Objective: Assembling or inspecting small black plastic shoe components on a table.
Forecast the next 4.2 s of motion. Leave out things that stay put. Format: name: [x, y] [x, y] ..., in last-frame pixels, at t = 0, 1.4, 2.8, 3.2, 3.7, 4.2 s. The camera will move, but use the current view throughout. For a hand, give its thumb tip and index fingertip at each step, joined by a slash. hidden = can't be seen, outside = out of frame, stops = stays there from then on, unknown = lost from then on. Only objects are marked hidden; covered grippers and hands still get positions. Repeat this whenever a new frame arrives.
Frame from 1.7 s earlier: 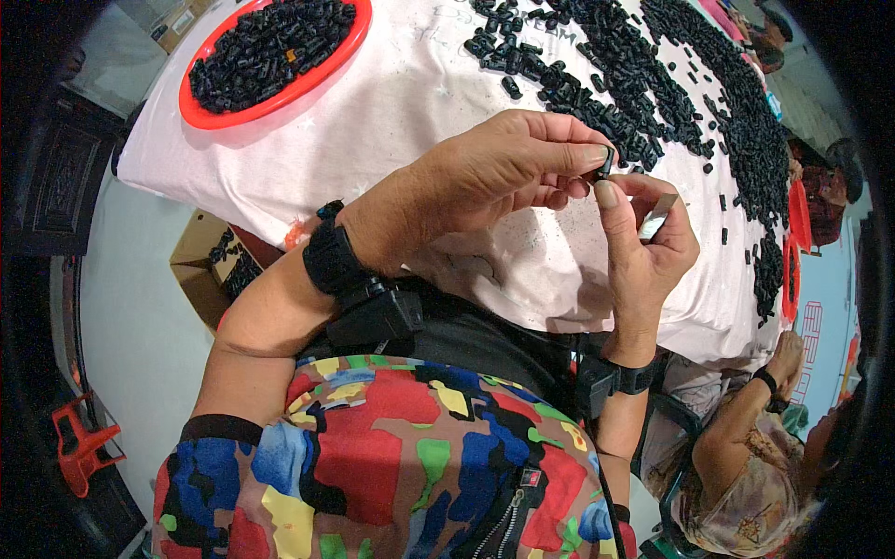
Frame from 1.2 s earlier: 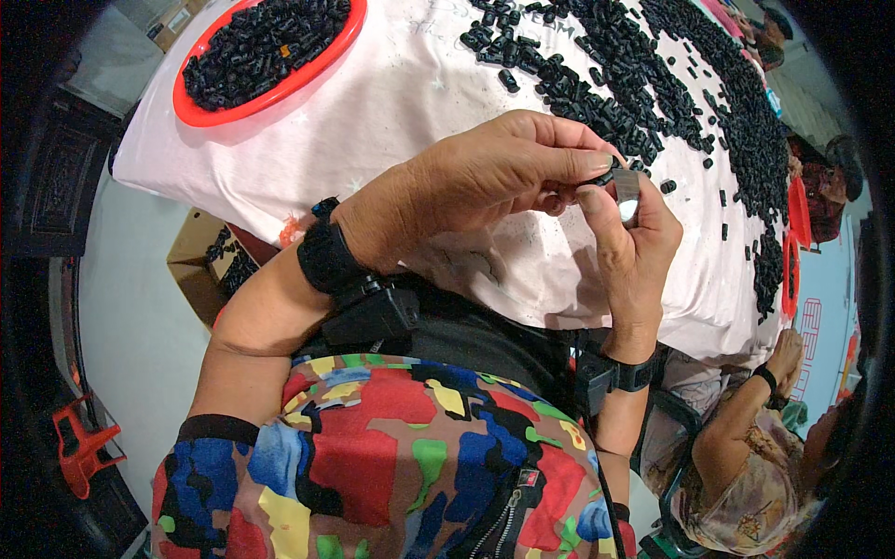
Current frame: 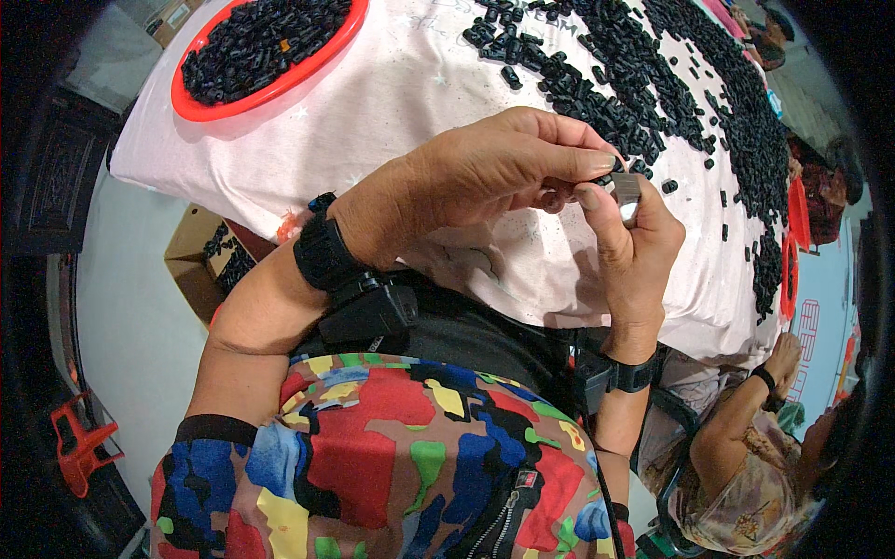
small metal blade: [626, 194] [671, 188] [665, 202] [669, 205] [656, 196] [646, 194]
small black plastic piece: [608, 175] [611, 180] [603, 174] [540, 66] hidden hidden
left hand: [606, 160]/[617, 171] [596, 170]/[599, 186] [593, 160]/[601, 166] [528, 50]/[528, 62] outside [517, 86]/[519, 72]
right hand: [581, 187]/[596, 183] [635, 172]/[624, 175] [617, 173]/[617, 158] [635, 175]/[627, 165] [619, 170]/[615, 167] [611, 174]/[606, 164]

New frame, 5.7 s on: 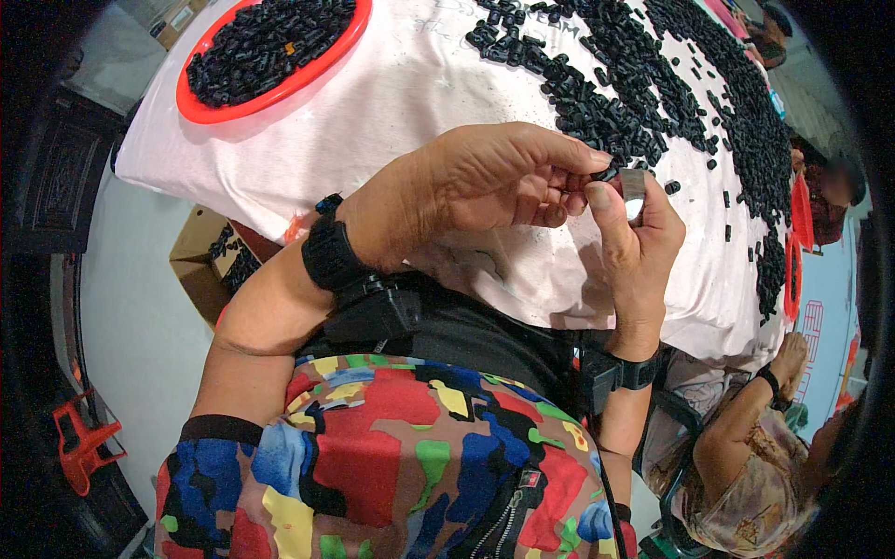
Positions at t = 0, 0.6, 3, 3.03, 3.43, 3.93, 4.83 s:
small metal blade: [632, 193] [627, 191] [627, 190] [626, 190] [623, 190] [627, 191] [662, 207]
left hand: [594, 157]/[597, 177] [589, 157]/[597, 173] [612, 160]/[624, 169] [611, 160]/[623, 169] [607, 160]/[620, 170] [608, 160]/[621, 170] [604, 147]/[608, 168]
right hand: [587, 184]/[601, 184] [585, 183]/[598, 183] [585, 186]/[597, 181] [583, 185]/[596, 181] [585, 183]/[592, 184] [583, 185]/[594, 185] [620, 180]/[629, 165]

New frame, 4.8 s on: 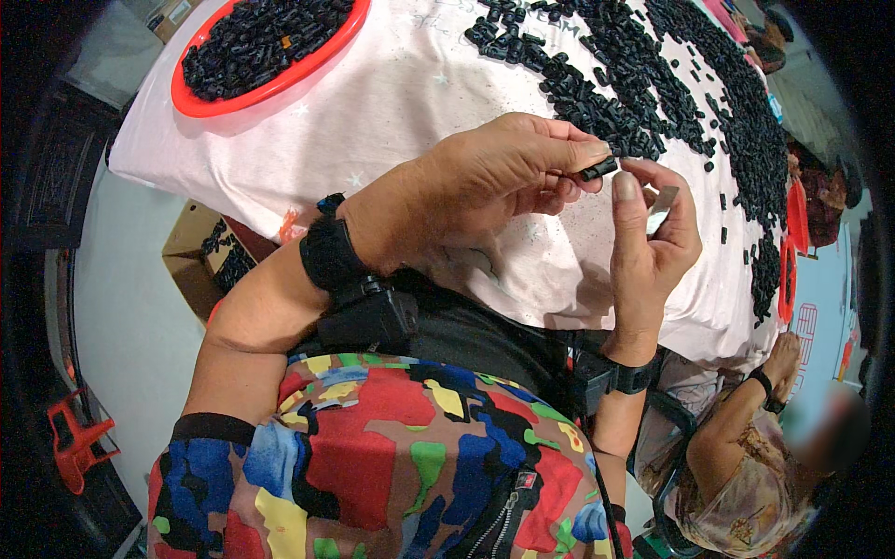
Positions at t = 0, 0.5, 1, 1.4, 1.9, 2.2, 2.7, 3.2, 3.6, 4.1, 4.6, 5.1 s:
small metal blade: [661, 208] [665, 209] [637, 192] [628, 190] [623, 191] [627, 192] [646, 208] [638, 211] [662, 215] [668, 207] [675, 201] [630, 190]
small black plastic piece: [598, 168] [615, 155] [610, 161] [612, 167] [614, 166] [614, 167] [609, 165] [598, 174] [606, 165] [613, 172] [608, 166] [615, 170]
left hand: [603, 146]/[607, 168] [607, 149]/[620, 155] [611, 156]/[624, 170] [611, 162]/[626, 177] [614, 162]/[627, 176] [614, 163]/[627, 178] [610, 159]/[620, 165] [606, 164]/[604, 161] [602, 147]/[604, 158] [602, 160]/[608, 160] [601, 153]/[612, 159] [605, 164]/[619, 166]
right hand: [619, 180]/[628, 165] [622, 172]/[629, 172] [595, 179]/[605, 183] [586, 184]/[600, 177] [587, 183]/[596, 175] [588, 183]/[599, 169] [589, 182]/[616, 178] [592, 188]/[604, 174] [609, 182]/[624, 166] [621, 177]/[621, 164] [635, 174]/[628, 169] [592, 183]/[600, 174]

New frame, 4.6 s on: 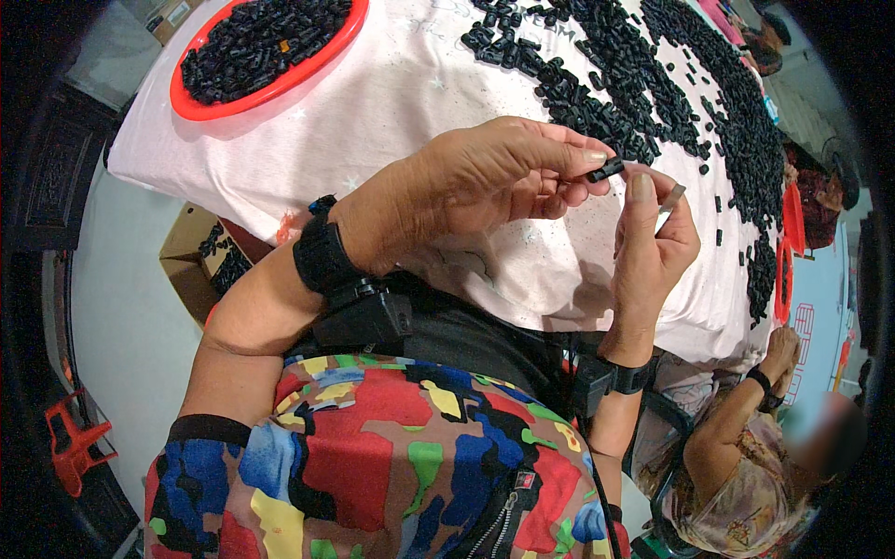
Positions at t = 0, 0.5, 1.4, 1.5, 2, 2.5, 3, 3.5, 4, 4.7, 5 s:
small metal blade: [670, 205] [625, 194] [641, 203] [662, 207] [671, 198] [662, 201] [670, 205] [659, 201] [655, 194] [653, 203] [652, 202]
small black plastic piece: hidden hidden hidden hidden hidden hidden hidden [562, 88] [599, 178] stops
left hand: [596, 158]/[608, 163] [600, 169]/[615, 170] [600, 165]/[610, 167] [599, 165]/[608, 168] [591, 166]/[600, 171] outside [545, 57]/[551, 44] [553, 96]/[553, 81] [599, 179]/[600, 169] [594, 169]/[598, 174] [593, 164]/[599, 177]
right hand: [630, 179]/[624, 173] [588, 187]/[597, 179] [589, 187]/[596, 190] [607, 182]/[617, 180] [633, 177]/[622, 176] [629, 174]/[615, 179] [638, 176]/[626, 182] [623, 176]/[616, 176] [622, 172]/[611, 167] stops

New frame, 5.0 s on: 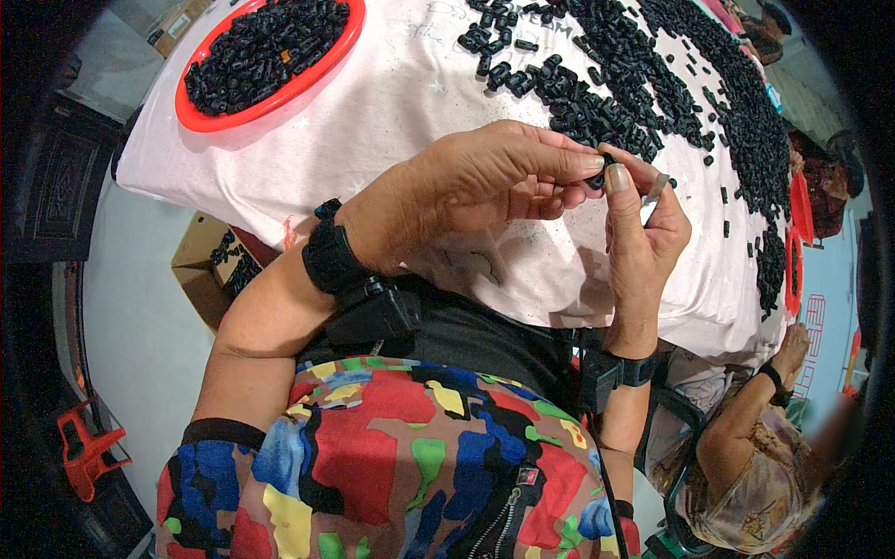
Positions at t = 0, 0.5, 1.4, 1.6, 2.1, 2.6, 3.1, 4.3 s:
small metal blade: [653, 196] [666, 198] [627, 192] [626, 192] [622, 194] [619, 195] [647, 211] [643, 231]
right hand: [615, 171]/[609, 156] [624, 173]/[623, 155] [584, 188]/[598, 187] [586, 186]/[596, 184] [583, 188]/[591, 187] [585, 189]/[584, 188] [606, 188]/[618, 166] [591, 194]/[616, 168]

